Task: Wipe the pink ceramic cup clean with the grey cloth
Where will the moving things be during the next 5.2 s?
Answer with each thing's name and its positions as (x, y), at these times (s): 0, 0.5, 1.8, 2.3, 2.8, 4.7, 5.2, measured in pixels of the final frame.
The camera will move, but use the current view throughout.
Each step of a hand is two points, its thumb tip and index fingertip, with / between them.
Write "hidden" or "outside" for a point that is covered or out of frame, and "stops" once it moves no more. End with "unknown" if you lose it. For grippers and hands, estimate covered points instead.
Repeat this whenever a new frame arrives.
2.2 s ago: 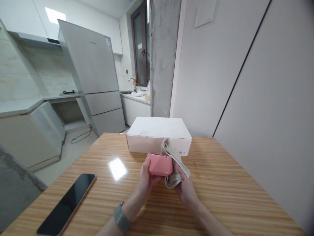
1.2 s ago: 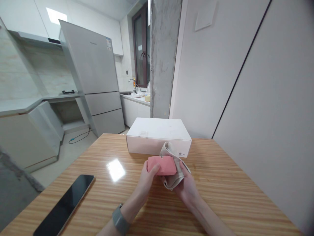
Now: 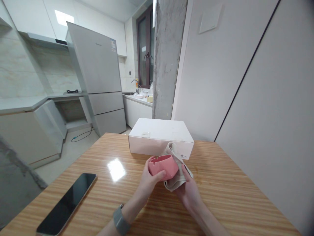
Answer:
pink ceramic cup: (164, 168) (160, 166) (168, 167) (160, 170) (172, 170) (169, 168) (163, 169)
grey cloth: (179, 168) (177, 168) hidden hidden (186, 165) (185, 168) (178, 171)
left hand: (164, 170)/(155, 157) (152, 158)/(157, 158) (154, 161)/(159, 159) (156, 164)/(156, 157) (162, 169)/(160, 156) (159, 165)/(158, 158) (159, 165)/(158, 159)
right hand: (181, 163)/(173, 159) (178, 173)/(177, 167) unknown

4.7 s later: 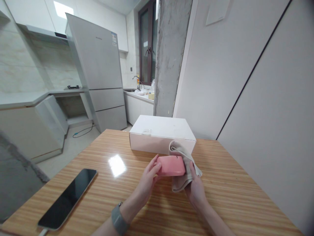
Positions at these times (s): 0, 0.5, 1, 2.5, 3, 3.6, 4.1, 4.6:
pink ceramic cup: (171, 166) (164, 167) (168, 166) (171, 167) (172, 169) (168, 171) (171, 171) (168, 173)
grey cloth: (186, 167) (180, 169) (184, 168) (185, 170) (187, 164) (184, 170) (188, 168) (186, 166)
left hand: (160, 162)/(159, 155) (160, 163)/(160, 157) (157, 160)/(157, 155) (165, 171)/(161, 156) (163, 165)/(162, 159) (166, 172)/(165, 157) (162, 163)/(164, 159) (163, 166)/(164, 159)
right hand: (189, 162)/(181, 158) (179, 169)/(177, 165) (183, 166)/(181, 161) (188, 161)/(180, 157) (184, 164)/(180, 156) (186, 168)/(179, 160) (188, 165)/(181, 158) unknown

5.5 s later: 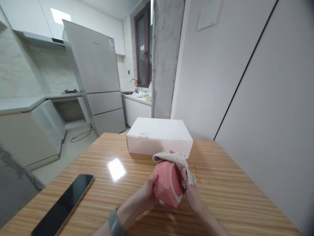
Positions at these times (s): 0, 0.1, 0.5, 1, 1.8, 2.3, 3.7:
pink ceramic cup: (168, 184) (168, 182) (159, 172) (157, 166) (159, 167) (162, 167) (160, 167)
grey cloth: (180, 164) (179, 164) (179, 172) (172, 173) (175, 173) (177, 173) (174, 171)
left hand: (156, 172)/(174, 178) (155, 170)/(173, 177) (145, 158)/(170, 171) (147, 159)/(160, 159) (156, 164)/(155, 158) (154, 161)/(160, 160) (163, 173)/(151, 154)
right hand: (182, 167)/(175, 162) (180, 169)/(173, 164) (180, 174)/(176, 169) (177, 169)/(172, 164) (179, 164)/(171, 161) stops

